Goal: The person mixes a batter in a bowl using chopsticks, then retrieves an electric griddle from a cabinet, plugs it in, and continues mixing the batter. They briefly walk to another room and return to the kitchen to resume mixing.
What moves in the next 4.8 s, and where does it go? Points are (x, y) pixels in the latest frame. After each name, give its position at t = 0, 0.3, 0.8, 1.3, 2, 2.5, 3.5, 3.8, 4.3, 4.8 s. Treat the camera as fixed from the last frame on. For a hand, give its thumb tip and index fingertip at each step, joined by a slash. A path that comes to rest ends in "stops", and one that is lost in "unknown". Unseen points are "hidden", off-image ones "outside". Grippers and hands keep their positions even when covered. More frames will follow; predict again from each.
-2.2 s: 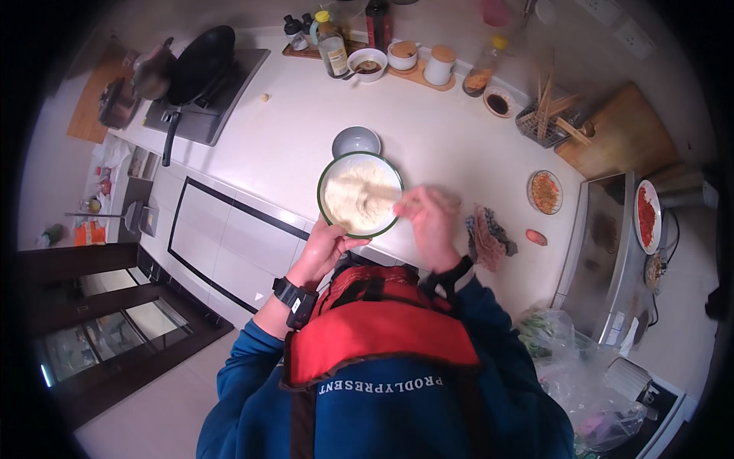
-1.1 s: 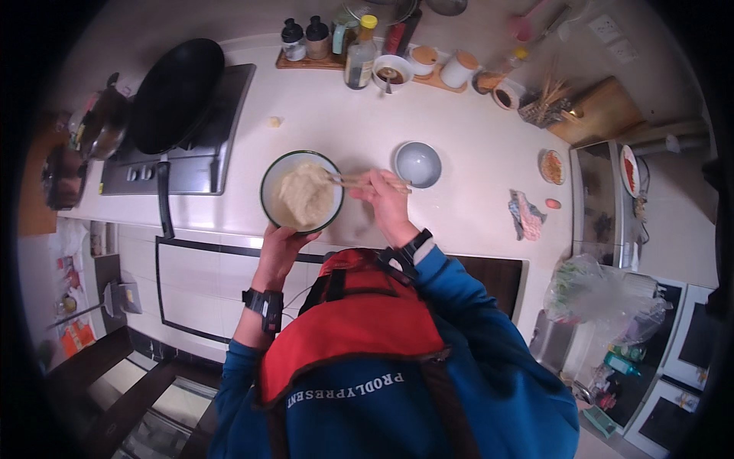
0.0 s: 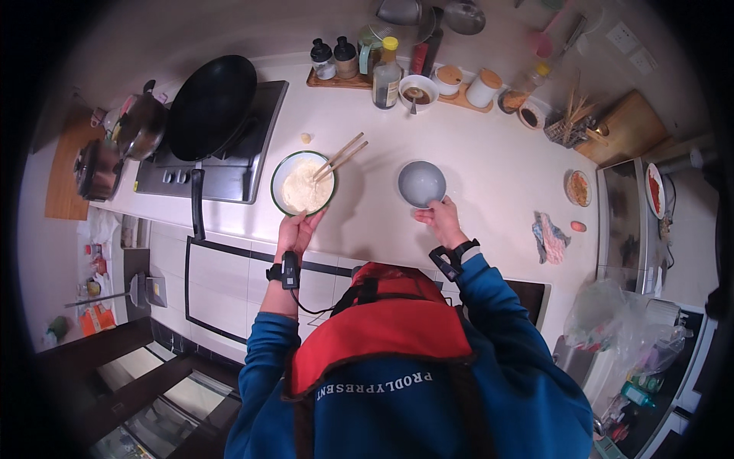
small grey bowl: (421, 184) (376, 186) (361, 183) stops
pink and blue dishcloth: (550, 238) (550, 238) (550, 238) (549, 231) (524, 223) (372, 228) (530, 247) stops
left hand: (304, 210)/(308, 198) (302, 206)/(305, 195) (293, 207)/(299, 205) (299, 234)/(297, 223) (336, 255)/(338, 243) (305, 292)/(309, 281) (281, 319)/(289, 313) (235, 357)/(242, 348) (157, 372)/(160, 356) (147, 298)/(146, 301)
right hand: (430, 203)/(428, 198) (391, 201)/(389, 197) (368, 197)/(367, 196) (543, 228)/(555, 229) (511, 240)/(517, 224) (381, 245)/(377, 230) (375, 269)/(372, 266) (258, 310)/(266, 308) (214, 303)/(217, 304) (212, 236)/(216, 230)

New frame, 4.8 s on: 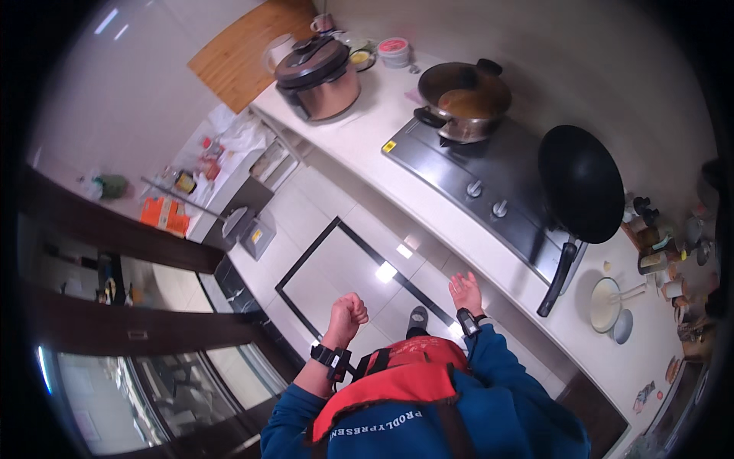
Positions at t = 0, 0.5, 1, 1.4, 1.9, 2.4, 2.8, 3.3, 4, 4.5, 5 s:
dark brown cabinet door: (425, 241) (428, 244) (431, 247) (362, 243) (342, 234) (348, 242) stops
dark brown cabinet door: (496, 297) (491, 295) (485, 294) (478, 343) (492, 366) (446, 396) stops
black and gold electric griddle: hidden hidden hidden hidden (474, 251) (474, 251) (474, 251) (474, 251) (479, 253) (459, 267) (417, 308)
round steel pan: hidden hidden hidden hidden hidden hidden hidden (501, 229) hidden hidden (478, 239)
left hand: (358, 304)/(354, 307) (412, 241)/(417, 236) (423, 244)/(427, 238) (353, 266)/(348, 267) (303, 248)/(301, 246) (397, 261)/(396, 257) (439, 237)/(426, 236) (467, 218)/(466, 224) (467, 239)/(463, 226) (445, 228)/(449, 221) (450, 233)/(455, 235)
right hand: (465, 279)/(465, 272) (466, 276)/(476, 271) (464, 277)/(468, 281) (439, 356)/(438, 358) (455, 413)/(459, 416) (447, 317)/(459, 319) (459, 274)/(466, 279) (459, 275)/(465, 281) (483, 250)/(483, 271) (447, 292)/(457, 301) (401, 341)/(418, 352)

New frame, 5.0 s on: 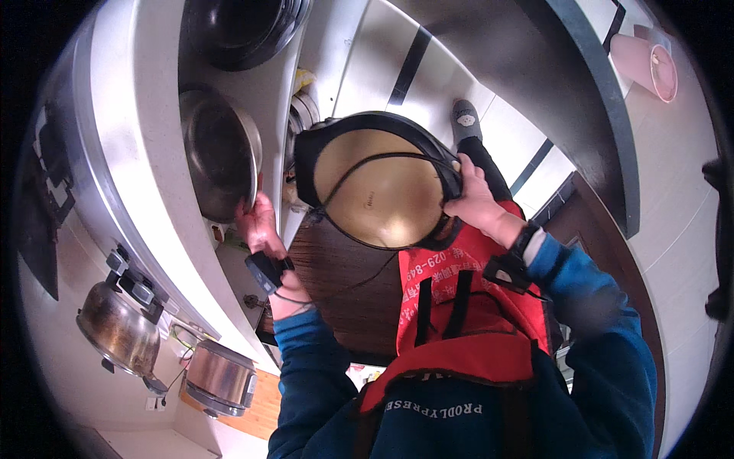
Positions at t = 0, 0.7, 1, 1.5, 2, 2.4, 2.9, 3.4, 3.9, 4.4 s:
dark brown cabinet door: (344, 293) (344, 293) (344, 293) (336, 292) (294, 275) (290, 267) (290, 267) (290, 267) (290, 267) hidden
dark brown cabinet door: (545, 86) (545, 86) (545, 86) (545, 86) (545, 86) (545, 86) outside (290, 89) (290, 89) hidden
black and gold electric griddle: (378, 184) (393, 180) (387, 201) (445, 282) (578, 322) (631, 289) (670, 275) (711, 177) hidden hidden
round steel pan: (220, 155) (243, 146) (243, 146) (243, 146) (243, 146) (243, 146) (243, 146) hidden hidden hidden
left hand: (241, 197)/(243, 180) (244, 197)/(265, 185) (320, 335)/(318, 321) (361, 353)/(366, 337) (285, 300)/(287, 285) (570, 282)/(566, 208) (639, 189)/(596, 172) (523, 269)/(513, 220) unknown
right hand: (444, 207)/(462, 154) (469, 209)/(485, 152) (469, 224)/(483, 160) (548, 330)/(548, 270) (612, 381)/(625, 339) (655, 350)/(673, 303) (676, 346)/(688, 306) (716, 281)/(718, 224) unknown

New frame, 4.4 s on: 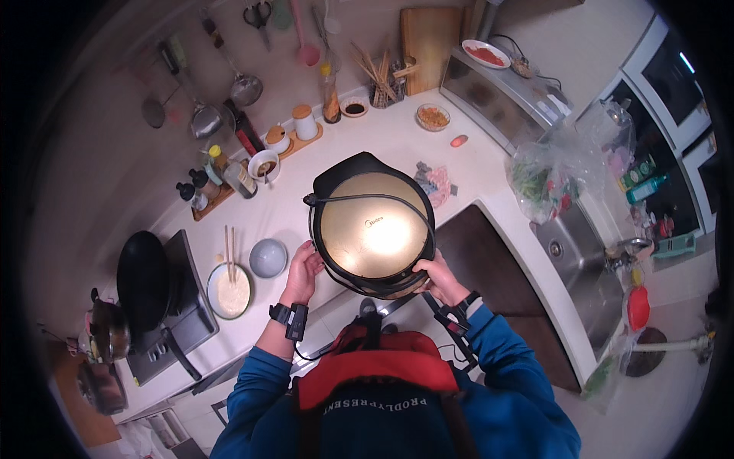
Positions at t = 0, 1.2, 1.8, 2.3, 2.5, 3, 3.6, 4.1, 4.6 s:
black and gold electric griddle: (373, 225) (393, 161) stops
black power cord with plug: (376, 196) (376, 196) (376, 196) (376, 196) (359, 173) (393, 109) (318, 94) (302, 93) (307, 92)
left hand: (311, 247)/(314, 241) (343, 182)/(338, 186) (338, 200)/(334, 199) (369, 226)/(370, 218) (382, 236)/(379, 222) (378, 228)/(362, 212) (279, 171)/(289, 184) (274, 157)/(276, 161) (279, 154)/(275, 155)
right hand: (416, 266)/(420, 248) (450, 172)/(442, 180) (430, 132)/(421, 136) (405, 126)/(401, 125) (384, 145)/(382, 141) (381, 72)/(384, 69) (375, 11)/(377, 13) (342, 11)/(351, 9) (344, 13)/(348, 13)

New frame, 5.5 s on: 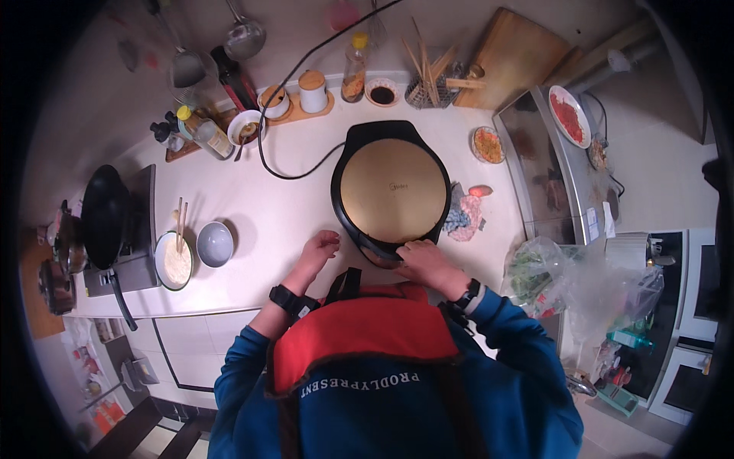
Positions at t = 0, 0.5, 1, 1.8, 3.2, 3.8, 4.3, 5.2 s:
black and gold electric griddle: (392, 190) (396, 204) (399, 206) (392, 208) (395, 198) (397, 201) (397, 202) (401, 208)
wooden spatula: hidden hidden hidden (388, 211) (388, 211) (388, 211) (391, 213) (479, 221)
left hand: (334, 246)/(338, 236) (335, 266)/(338, 262) (326, 283)/(330, 279) (327, 255)/(332, 248) (388, 54)/(378, 44) (387, 61)/(375, 52) (391, 76)/(379, 70) (389, 268)/(391, 261)
right hand: (398, 268)/(404, 257) (396, 277)/(405, 275) (398, 280)/(407, 276) (401, 96)/(410, 79) (405, 186)/(404, 185) (494, 221)/(496, 221) (430, 214)/(434, 209) (485, 248)/(490, 246)

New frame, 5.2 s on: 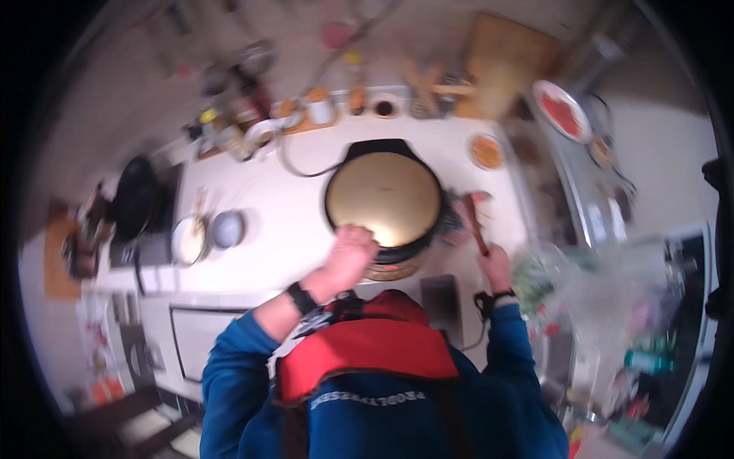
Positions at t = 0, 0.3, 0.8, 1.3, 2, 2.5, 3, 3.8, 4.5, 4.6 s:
green-rimmed batter bowl: (190, 240) (190, 240) (190, 240) (185, 240) (186, 256) (187, 239) (180, 235) (168, 235) (174, 235) (167, 239)
pair of wooden chopsticks: (200, 210) (200, 210) (200, 210) (200, 210) (200, 210) (197, 248) (210, 219) (202, 228) (202, 238) (207, 238)
small grey bowl: (227, 228) (227, 228) (227, 228) (215, 230) (188, 205) stops
wooden spatula: (475, 225) (478, 218) hidden hidden (409, 229) stops
left hand: (368, 256)/(369, 249) (375, 266)/(377, 260) (277, 267)/(284, 277) (188, 264)/(203, 257) (190, 274)/(204, 266) (183, 250)/(204, 240) (171, 242)/(198, 231) (160, 241)/(187, 229) stops
right hand: (487, 258)/(493, 257) (489, 246)/(493, 245) (412, 217)/(410, 213) (241, 244)/(242, 242) (227, 236)/(233, 229) (196, 250)/(197, 250) (205, 225)/(206, 228) (199, 220)/(199, 226) (201, 228)/(201, 234) (205, 225)/(203, 230)

